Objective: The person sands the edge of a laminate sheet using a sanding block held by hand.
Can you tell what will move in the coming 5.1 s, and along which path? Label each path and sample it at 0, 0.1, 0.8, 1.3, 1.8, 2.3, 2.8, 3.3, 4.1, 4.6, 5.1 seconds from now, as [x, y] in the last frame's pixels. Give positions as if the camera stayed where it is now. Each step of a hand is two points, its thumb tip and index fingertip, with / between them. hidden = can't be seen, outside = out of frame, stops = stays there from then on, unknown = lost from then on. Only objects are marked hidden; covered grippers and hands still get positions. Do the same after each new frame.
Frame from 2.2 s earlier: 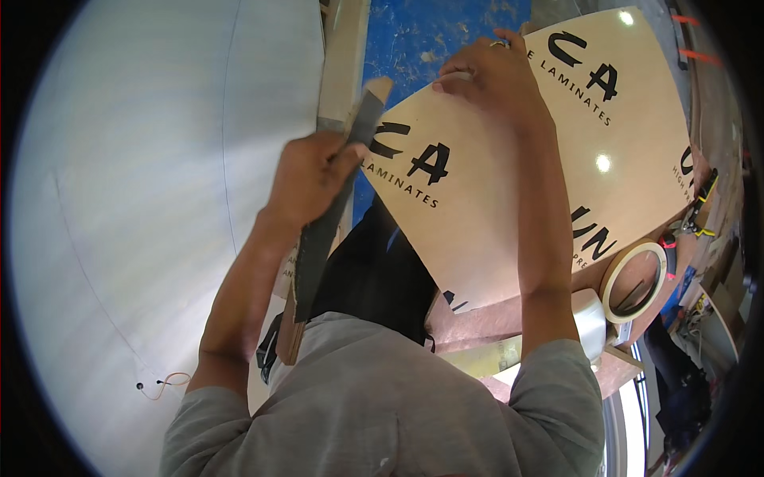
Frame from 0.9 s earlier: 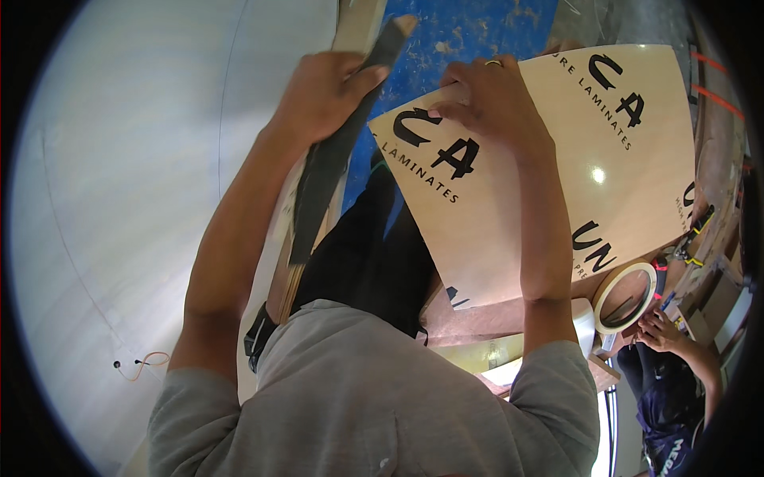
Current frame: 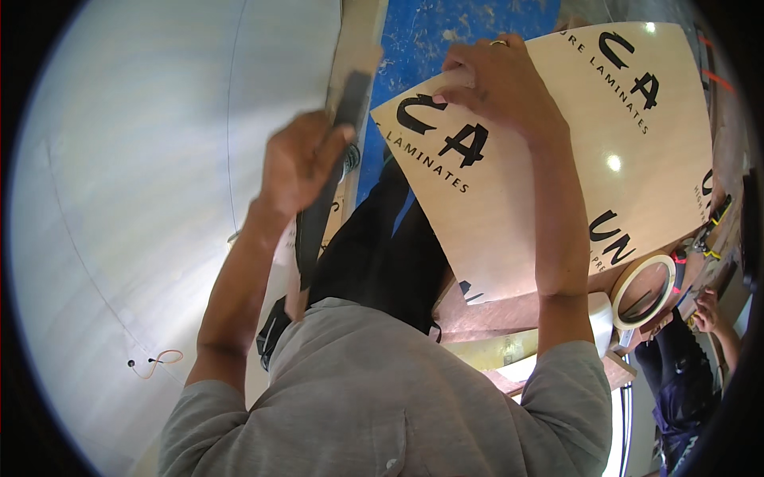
long wooden sanding block with dark sandpaper: [325, 185] [332, 150] [327, 199] [336, 193] [277, 180] [382, 134] [355, 145] [281, 168] [400, 153] [395, 167] [445, 134]
left hand: [351, 122]/[338, 124] [359, 89]/[343, 97] [354, 143]/[339, 145] [377, 127]/[355, 128] [297, 97]/[291, 119] [437, 44]/[408, 56] [405, 60]/[377, 78] [315, 67]/[302, 91] [459, 80]/[424, 85] [468, 87]/[423, 87] [511, 72]/[469, 65]
right hand: [443, 95]/[455, 72] [445, 93]/[453, 70] [446, 95]/[455, 71] [449, 96]/[456, 67] [388, 146]/[378, 113] [495, 39]/[497, 34] [481, 35]/[488, 40] [391, 129]/[385, 112] [516, 34]/[525, 32] [535, 37]/[530, 36] [573, 34]/[572, 20]

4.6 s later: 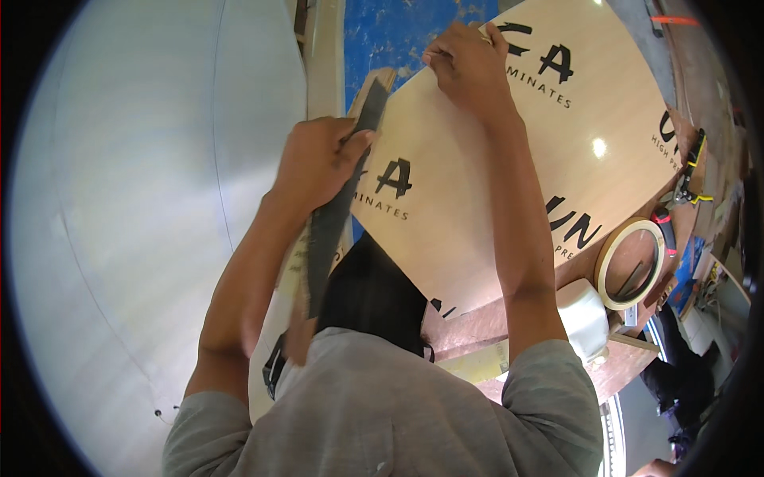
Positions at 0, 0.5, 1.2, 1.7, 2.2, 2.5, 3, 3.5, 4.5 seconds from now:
long wooden sanding block with dark sandpaper: [333, 212] [371, 174] [378, 154] [372, 173] [382, 181] [406, 136] [422, 113] [418, 118] [381, 156]
left hand: [374, 130]/[344, 140] [412, 102]/[379, 108] [413, 81]/[379, 89] [406, 112]/[377, 119] [410, 110]/[381, 121] [434, 53]/[406, 62] [455, 27]/[424, 34] [452, 29]/[420, 35] [420, 66]/[386, 77]
right hand: [436, 58]/[432, 59] [471, 39]/[465, 26] [501, 37]/[497, 8] [496, 39]/[492, 7] [480, 43]/[483, 4] [465, 44]/[476, 2] [495, 26]/outside [492, 33]/outside [472, 49]/[469, 11]

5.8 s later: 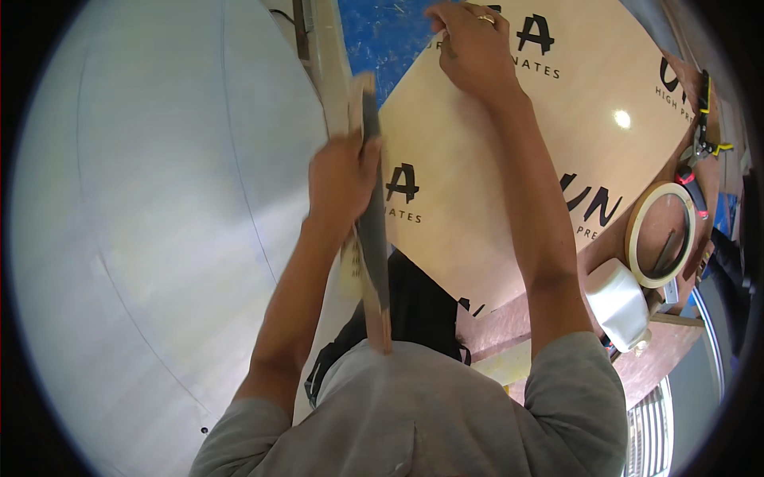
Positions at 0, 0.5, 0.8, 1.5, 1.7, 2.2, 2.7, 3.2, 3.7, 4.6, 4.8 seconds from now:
long wooden sanding block with dark sandpaper: [371, 212] [355, 227] [357, 196] [354, 235] [315, 248] [288, 285] [274, 282] [269, 274] [269, 275] [348, 144] [360, 131]
left hand: [377, 134]/[359, 146] [363, 154]/[344, 168] [356, 97]/[342, 113] [356, 160]/[344, 168] [313, 166]/[307, 182] [283, 216]/[281, 233] [267, 230]/[268, 247] [270, 231]/[272, 238] [276, 233]/[279, 236] [378, 94]/[373, 92] [392, 96]/[387, 88]
right hand: [444, 40]/[432, 18] [408, 75]/[416, 73] [389, 95]/[392, 93] [398, 82]/[399, 82] [379, 134]/[372, 129] [369, 124]/[364, 111] [321, 286]/[306, 271] [350, 260]/[346, 228] [524, 75]/[573, 65] [564, 33]/[597, 20] [561, 31]/[592, 15]

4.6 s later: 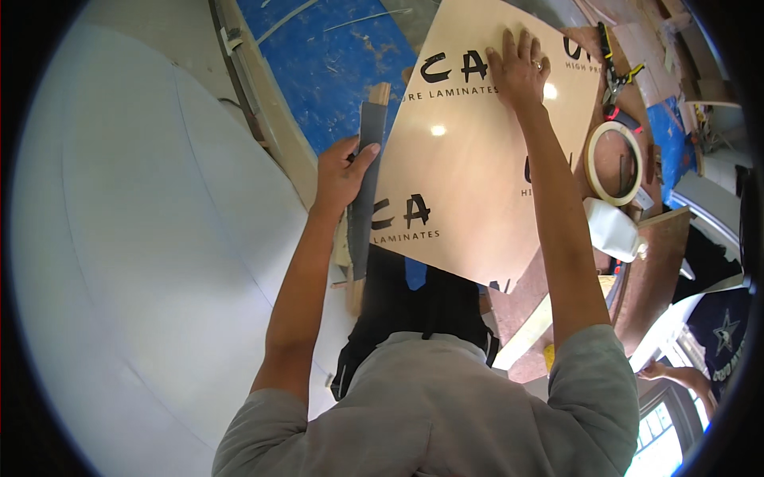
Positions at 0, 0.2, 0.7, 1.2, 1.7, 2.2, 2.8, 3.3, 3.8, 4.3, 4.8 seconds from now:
long wooden sanding block with dark sandpaper: [364, 193] [370, 181] [401, 90] [374, 154] [380, 85] [383, 77] [380, 95] [383, 98] [387, 112] [379, 133] [358, 78]
left hand: [378, 148]/[370, 148] [387, 146]/[378, 141] [429, 34]/[411, 31] [390, 138]/[388, 125] [417, 64]/[413, 53] [427, 53]/[431, 42] [421, 73]/[421, 65] [428, 81]/[429, 69] [416, 99]/[411, 88] [397, 124]/[398, 116] [384, 27]/[380, 38]

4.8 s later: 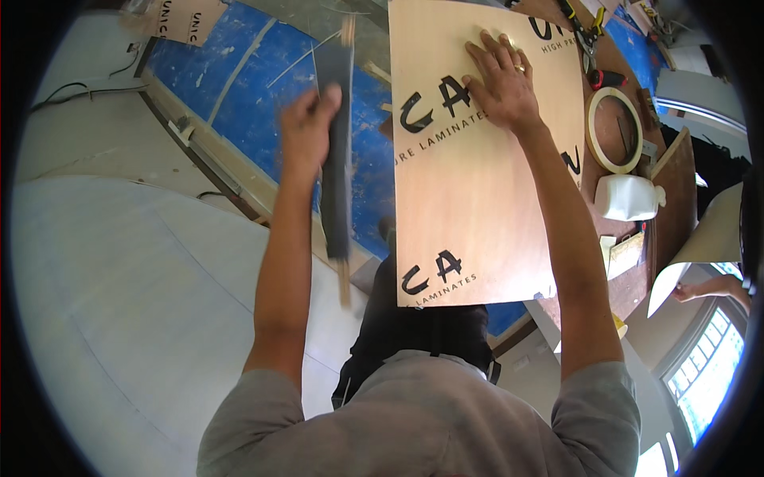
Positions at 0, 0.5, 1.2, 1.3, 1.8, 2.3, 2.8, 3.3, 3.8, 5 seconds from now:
long wooden sanding block with dark sandpaper: [335, 155] [401, 121] [398, 127] [405, 82] [411, 138] [355, 149] [364, 77] [376, 165] [372, 127] [301, 293]
left hand: [340, 88]/[338, 98] [389, 35]/[366, 46] [370, 38]/[347, 46] outside/[353, 6] [386, 63]/[370, 81] [370, 80]/[349, 95] [395, 28]/[381, 29] [394, 147]/[391, 129] [386, 110]/[389, 95] [297, 266]/[295, 266]

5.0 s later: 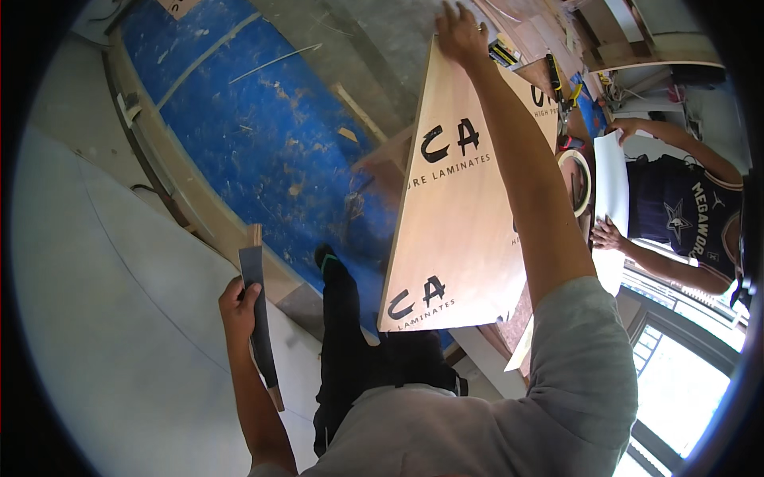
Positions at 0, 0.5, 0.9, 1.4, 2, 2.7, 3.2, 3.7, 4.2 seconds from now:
long wooden sanding block with dark sandpaper: [258, 320] [266, 343] [271, 339] [280, 339] [369, 314] [366, 300] [386, 214] [398, 176] [385, 291]
left hand: [254, 287]/[251, 288] [267, 306]/[264, 306] [272, 302]/[268, 301] [287, 303]/[283, 302] [377, 251]/[367, 249] [370, 234]/[354, 240] [399, 122]/[376, 136] [412, 90]/[380, 89] [383, 230]/[363, 237]
right hand: [430, 25]/[440, 4] [374, 278]/[364, 263] [409, 126]/[411, 97] [383, 378]/[365, 362] [435, 134]/[453, 101] [447, 131]/[456, 97] stops

